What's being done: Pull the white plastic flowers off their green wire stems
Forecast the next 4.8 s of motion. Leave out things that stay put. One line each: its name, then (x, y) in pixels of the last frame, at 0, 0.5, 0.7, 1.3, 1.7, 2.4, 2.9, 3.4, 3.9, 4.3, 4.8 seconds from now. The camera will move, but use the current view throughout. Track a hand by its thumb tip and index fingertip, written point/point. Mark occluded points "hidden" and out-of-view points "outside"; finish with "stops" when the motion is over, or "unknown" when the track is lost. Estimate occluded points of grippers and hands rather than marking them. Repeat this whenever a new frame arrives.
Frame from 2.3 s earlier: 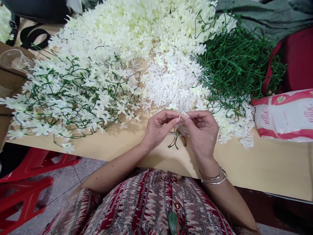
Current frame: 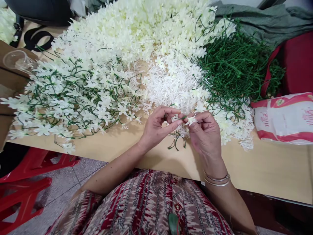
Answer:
green wire stem with white blossom: (175, 117) (174, 111) (178, 113) (178, 115) (178, 117) (175, 118) (177, 115) (177, 116) hidden hidden hidden
white plastic flower: (191, 120) (190, 124) (189, 118) (187, 121) (185, 122) (181, 123) (185, 119) (183, 121) hidden hidden hidden
left hand: (183, 121)/(181, 114) (176, 117)/(179, 113) (180, 121)/(182, 118) (182, 123)/(184, 120) (182, 124)/(182, 122) (180, 123)/(179, 123) (180, 122)/(180, 122) (180, 122)/(179, 123) (135, 103)/(102, 82) (167, 124)/(172, 120) (173, 132)/(179, 129)
right hand: (189, 123)/(194, 122) (188, 125)/(191, 124) (188, 120)/(190, 118) (187, 123)/(188, 121) (184, 124)/(185, 122) (181, 124)/(182, 124) (184, 121)/(185, 122) (182, 123)/(183, 123) (205, 114)/(204, 113) (189, 114)/(190, 112) (197, 111)/(198, 112)

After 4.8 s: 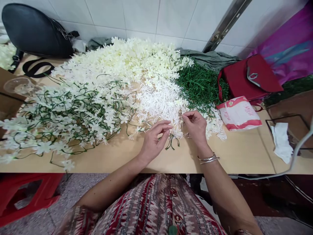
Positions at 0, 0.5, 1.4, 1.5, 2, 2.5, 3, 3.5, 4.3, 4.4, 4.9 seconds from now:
white plastic flower: hidden hidden (192, 125) (191, 125) (185, 125) (185, 122) (179, 121) (180, 120) (177, 120) (177, 120) (180, 124)
left hand: (169, 131)/(173, 129) (167, 115)/(170, 110) (180, 110)/(175, 110) (183, 115)/(178, 112) (185, 126)/(187, 126) (184, 125)/(183, 123) (180, 123)/(177, 123) (180, 121)/(177, 120) (176, 120)/(175, 118) (177, 121)/(177, 119) (179, 125)/(183, 123)
right hand: (183, 115)/(185, 116) (187, 115)/(188, 113) (191, 123)/(193, 122) (190, 123)/(191, 122) (183, 126)/(185, 130) (184, 123)/(188, 122) (180, 123)/(181, 124) (180, 125)/(183, 122) (180, 123)/(179, 123) (179, 123)/(179, 124) (180, 124)/(181, 126)

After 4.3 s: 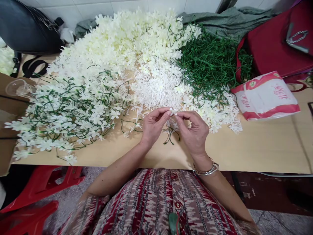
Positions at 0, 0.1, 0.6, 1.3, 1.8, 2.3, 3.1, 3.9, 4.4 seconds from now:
white plastic flower: (173, 112) (173, 112) (177, 117) (180, 117) (206, 110) (210, 109) (186, 113) stops
left hand: (172, 112)/(172, 110) (173, 114)/(173, 111) (175, 118)/(180, 115) (178, 120)/(181, 118) (174, 117)/(174, 110) (185, 102)/(187, 102) (183, 114)/(184, 111) (187, 121)/(192, 112) (186, 117)/(186, 115)
right hand: (177, 117)/(175, 116) (176, 116)/(176, 117) (177, 116)/(179, 119) (178, 118)/(182, 115) (206, 109)/(209, 112) (210, 107)/(212, 112) (186, 115)/(187, 115) stops

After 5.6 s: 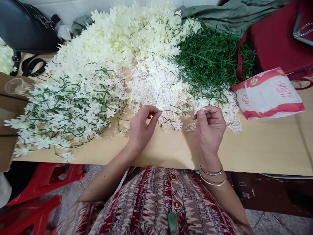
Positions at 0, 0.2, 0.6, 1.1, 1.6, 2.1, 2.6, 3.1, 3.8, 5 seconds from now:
white plastic flower: (198, 112) (192, 114) (187, 117) (181, 123) (183, 121) (181, 121) (179, 121) (176, 120) (173, 121) (170, 116)
left hand: (160, 114)/(159, 113) (161, 111)/(162, 109) (155, 110)/(159, 107) (176, 118)/(171, 122) (175, 119)/(172, 121) (174, 118)/(171, 122) (172, 118)/(171, 122) (172, 121)/(172, 121) (171, 122)/(171, 125) (167, 118)/(168, 119)
right hand: (198, 110)/(202, 112) (191, 114)/(194, 114) (187, 118)/(190, 117) (181, 124)/(182, 122) (182, 121)/(183, 120) (180, 121)/(182, 121) (177, 121)/(180, 121) (175, 122)/(177, 121) (173, 121)/(175, 123) (180, 116)/(181, 116)

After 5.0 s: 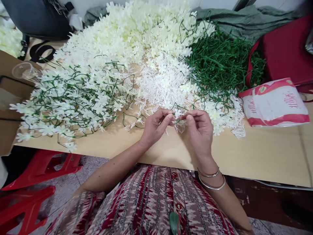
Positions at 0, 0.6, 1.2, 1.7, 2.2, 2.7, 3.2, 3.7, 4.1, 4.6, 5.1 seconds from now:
forked green wire stem: (177, 119) (173, 117) (153, 105) (145, 100) (166, 136) (166, 147) stops
white plastic flower: (178, 114) (173, 115) hidden hidden (174, 137) (176, 153) stops
white plastic flower: hidden hidden hidden hidden (199, 98) (187, 106) (183, 106) (182, 106) (177, 106) (179, 108) (181, 106)
left hand: (174, 116)/(174, 118) (175, 115)/(174, 117) (155, 102)/(155, 102) (153, 102)/(150, 100) (168, 142)/(171, 138) (165, 117)/(167, 115) (163, 103)/(164, 104) (172, 104)/(170, 103) (175, 107)/(174, 105) (176, 110)/(178, 108) (178, 110)/(179, 108)
right hand: (187, 115)/(188, 115) (176, 126)/(174, 114) (181, 135)/(179, 127) (179, 121)/(178, 125) (200, 99)/(199, 97) (189, 106)/(188, 103) (186, 107)/(188, 109) (183, 108)/(186, 105) (180, 110)/(184, 108) (178, 110)/(186, 106) (180, 110)/(188, 104)

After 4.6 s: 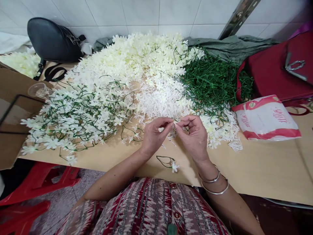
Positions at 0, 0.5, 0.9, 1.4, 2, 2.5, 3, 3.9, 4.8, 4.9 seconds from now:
forked green wire stem: (165, 161) (165, 161) (165, 161) (165, 161) (165, 161) (168, 163) (166, 137) (166, 127) (162, 126) (162, 127)
white plastic flower: (175, 167) (175, 167) (175, 167) (175, 167) (175, 167) (176, 168) (169, 139) hidden hidden hidden
white plastic flower: (176, 123) (178, 121) (178, 123) (182, 121) (177, 126) (181, 123) (183, 123) (171, 130) (182, 124) (183, 124)
left hand: (173, 124)/(175, 123) (175, 125)/(176, 123) (175, 126)/(177, 124) (169, 134)/(173, 132) (174, 130)/(176, 129) (169, 169)/(169, 164) (167, 136)/(171, 135) (171, 132)/(167, 122) (154, 115)/(169, 127) (158, 117)/(171, 126)
right hand: (175, 125)/(182, 121) (177, 124)/(184, 119) (178, 124)/(178, 120) (181, 122)/(184, 123) (175, 128)/(175, 124) (179, 124)/(182, 122) (182, 124)/(185, 121) (170, 130)/(173, 129) (180, 125)/(183, 123) (181, 125)/(183, 123)

